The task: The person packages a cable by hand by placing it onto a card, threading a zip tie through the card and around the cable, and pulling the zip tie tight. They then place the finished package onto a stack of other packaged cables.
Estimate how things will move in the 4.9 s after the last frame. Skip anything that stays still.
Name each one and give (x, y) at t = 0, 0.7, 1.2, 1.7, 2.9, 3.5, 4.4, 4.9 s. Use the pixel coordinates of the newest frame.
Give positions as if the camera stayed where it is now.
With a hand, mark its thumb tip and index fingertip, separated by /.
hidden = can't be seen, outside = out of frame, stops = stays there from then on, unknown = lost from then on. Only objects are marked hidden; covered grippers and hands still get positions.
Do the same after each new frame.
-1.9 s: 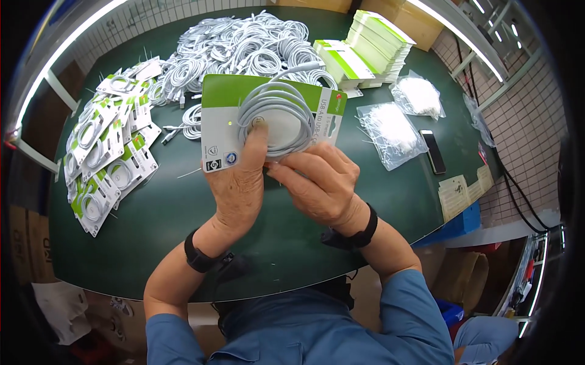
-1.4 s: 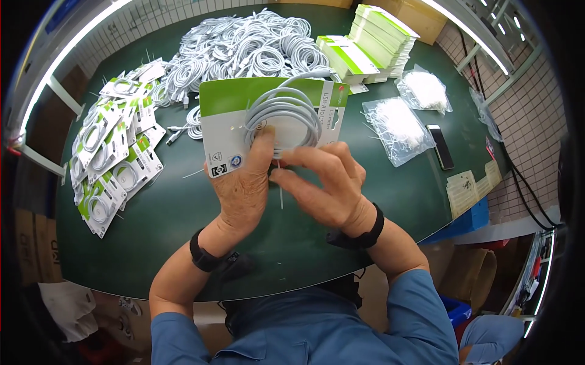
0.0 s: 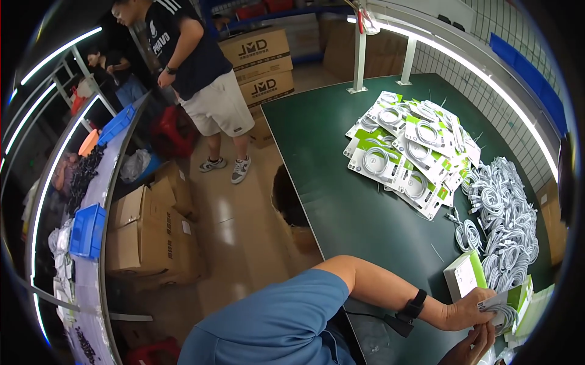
green and white packaging card: (507, 308) (509, 312) (510, 311) (499, 330) (493, 312) (493, 313) (486, 315) (486, 310)
coiled white cable: (502, 318) (502, 322) (502, 322) (493, 335) (493, 316) (493, 316) (487, 318) (485, 316)
white zip tie: hidden hidden hidden hidden (448, 343) (450, 345) (484, 331) (485, 322)
left hand: (488, 315)/(488, 312) (492, 314)/(492, 314) (491, 316)/(491, 317) (485, 333)/(487, 331) (489, 314)/(494, 303) (488, 313)/(496, 300) (469, 323)/(485, 314) (466, 322)/(483, 318)
right hand: (480, 323)/(484, 324) (477, 327)/(477, 330) (476, 329)/(474, 332) (465, 350)/(468, 349) (450, 339)/(461, 335) (457, 335)/(461, 337) (478, 328)/(483, 334) (475, 328)/(485, 323)

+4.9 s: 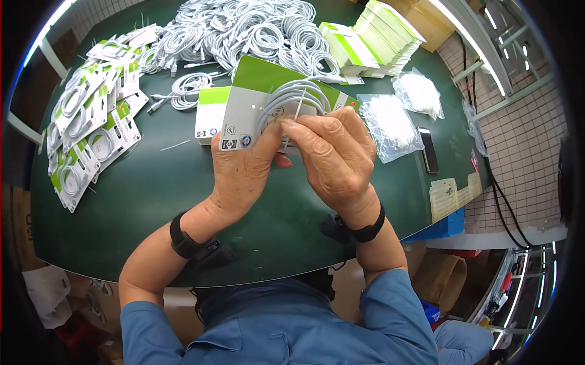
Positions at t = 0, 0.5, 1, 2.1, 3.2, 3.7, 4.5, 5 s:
green and white packaging card: (285, 105) (288, 105) (285, 101) (304, 103) (337, 116) (370, 133) (341, 149) (309, 179)
coiled white cable: (294, 109) (299, 110) (297, 107) (322, 109) (352, 124) (365, 162) hidden hidden
white zip tie: (296, 117) (290, 154) (286, 158) hidden hidden hidden hidden hidden
left hand: (281, 141)/(294, 115) (276, 141)/(289, 114) (275, 141)/(288, 114) (297, 132)/(299, 125) (328, 136)/(328, 137) (360, 170)/(352, 162) (351, 180)/(369, 154) (316, 216)/(329, 214)
right hand: (299, 134)/(293, 122) (304, 176)/(297, 161) (304, 179)/(299, 162) (314, 143)/(307, 137) (365, 113)/(367, 116) (384, 135)/(387, 138) (349, 116)/(353, 111) (320, 161)/(321, 157)

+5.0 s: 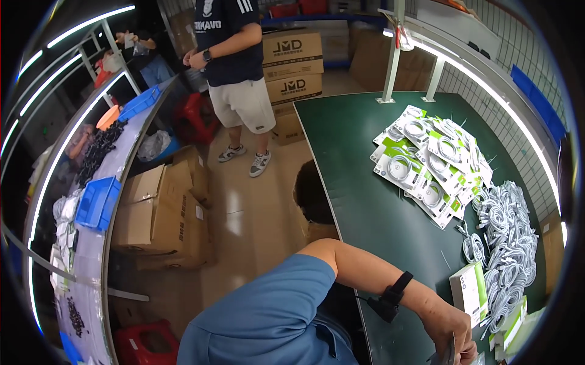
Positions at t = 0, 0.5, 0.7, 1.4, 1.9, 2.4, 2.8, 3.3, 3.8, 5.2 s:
green and white packaging card: (450, 353) (418, 352) (425, 345) (428, 344) (429, 343) (465, 322) (466, 326) (471, 318) (470, 316) (465, 324)
coiled white cable: hidden hidden outside outside outside (463, 322) (466, 325) (470, 319) (469, 318) (465, 324)
white zip tie: hidden hidden (459, 340) (454, 352) (457, 347) hidden hidden hidden hidden hidden
left hand: (454, 363)/outside (424, 349)/(436, 345) (430, 344)/(441, 339) (435, 348)/(442, 336) (434, 342)/(444, 334) (455, 319)/(462, 315) (457, 321)/(464, 316) (462, 316)/(468, 312) (461, 318)/(468, 310) (447, 330)/(464, 309)
right hand: (450, 354)/(452, 354) (448, 340)/(449, 342) (453, 335)/(455, 336) (446, 345)/(449, 347) (451, 346)/(453, 343) (466, 342)/(477, 335) (471, 344)/(482, 339) (447, 343)/(456, 341) (446, 341)/(460, 337) (449, 341)/(487, 331)

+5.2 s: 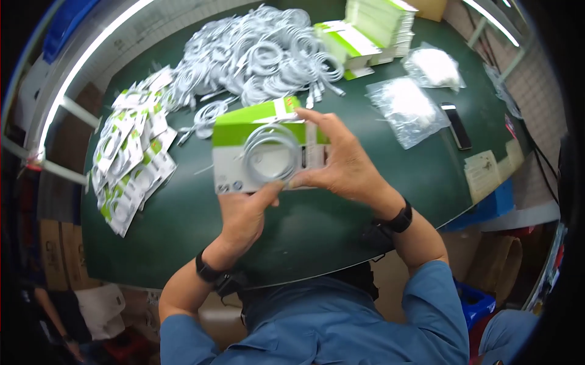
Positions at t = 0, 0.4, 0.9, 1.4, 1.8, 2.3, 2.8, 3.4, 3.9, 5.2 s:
green and white packaging card: (271, 155) (261, 156) (283, 190) (292, 186) (319, 181) (305, 189) (296, 189) (293, 182) (276, 185) (278, 184)
coiled white cable: (271, 155) (253, 157) (259, 201) (275, 196) (317, 191) (303, 195) (286, 193) (287, 189) (280, 192) (277, 192)
left hand: (274, 183)/(253, 155) (225, 190)/(207, 170) (249, 204)/(250, 175) (264, 199)/(278, 174) (295, 188)/(301, 170) (286, 197)/(291, 183) (273, 200)/(270, 190) (272, 194)/(268, 189) (262, 198)/(260, 197) (260, 196)/(261, 189)
right hand: (291, 181)/(296, 112) (295, 150)/(288, 115) (308, 186)/(295, 147) (490, 127)/(499, 126) (481, 114)/(484, 108) (466, 114)/(467, 115) (489, 127)/(503, 128) (311, 188)/(301, 168) (294, 193)/(288, 178) (296, 189)/(291, 181)

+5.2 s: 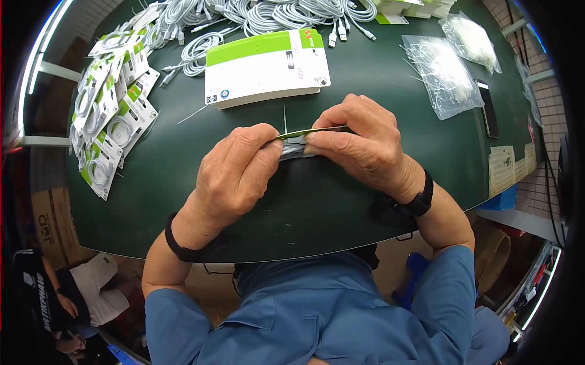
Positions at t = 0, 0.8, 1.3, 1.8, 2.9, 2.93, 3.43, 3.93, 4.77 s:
green and white packaging card: (297, 137) (311, 134) (326, 132) (306, 147) (323, 144) (325, 145) (326, 142) stops
coiled white cable: (294, 148) (314, 148) (331, 142) (293, 159) (310, 155) (313, 155) (313, 152) stops
white zip tie: (285, 120) hidden hidden (291, 126) (306, 121) (308, 121) stops
white zip tie: hidden hidden hidden hidden hidden hidden hidden (418, 124) (403, 109)
clear bag of zip ties: (442, 75) (442, 75) (442, 75) (442, 75) (430, 71) (432, 73) (429, 77) (419, 69) (429, 72)
left hand: (270, 150)/(273, 143) (288, 147)/(280, 148) (302, 144)/(289, 146) (270, 157)/(268, 155) (282, 148)/(287, 147) (283, 148)/(288, 147) (287, 146)/(286, 146) (286, 145)/(286, 145) (284, 144)/(286, 140)
right hand: (318, 146)/(317, 137) (328, 137)/(326, 131) (350, 122)/(345, 119) (421, 56)/(422, 53) (448, 69)/(463, 66) (449, 71)/(464, 68) (449, 66)/(450, 67) (448, 51)/(449, 49) (401, 107)/(404, 102)

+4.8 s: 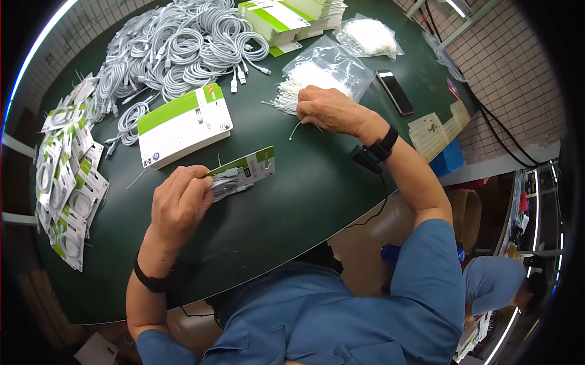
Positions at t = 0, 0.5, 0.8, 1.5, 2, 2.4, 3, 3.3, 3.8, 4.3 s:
green and white packaging card: (238, 173) (246, 180) (255, 180) (251, 194) (247, 194) stops
coiled white cable: (229, 185) (240, 192) (252, 189) (245, 203) stops
white zip tie: (218, 160) (222, 165) (225, 168) (231, 176) (230, 181) (231, 182) (230, 182) (230, 181) hidden hidden
white zip tie: (297, 126) (280, 131) (268, 134) (232, 146) (225, 152) (228, 156) (227, 162) (227, 162) (227, 182) (230, 195)
left hand: (207, 187)/(205, 183) (223, 191)/(217, 188) (230, 192)/(226, 189) (225, 211)/(224, 205) (225, 210)/(223, 203) (223, 206)/(222, 199) stops
right hand: (304, 123)/(305, 118) (306, 106)/(302, 100) (313, 93)/(314, 92) (234, 143)/(240, 148) (229, 147)/(236, 153) (229, 148)/(236, 156) (223, 157)/(232, 165) (223, 157)/(233, 166) (224, 177)/(229, 181) (226, 176)/(226, 183)

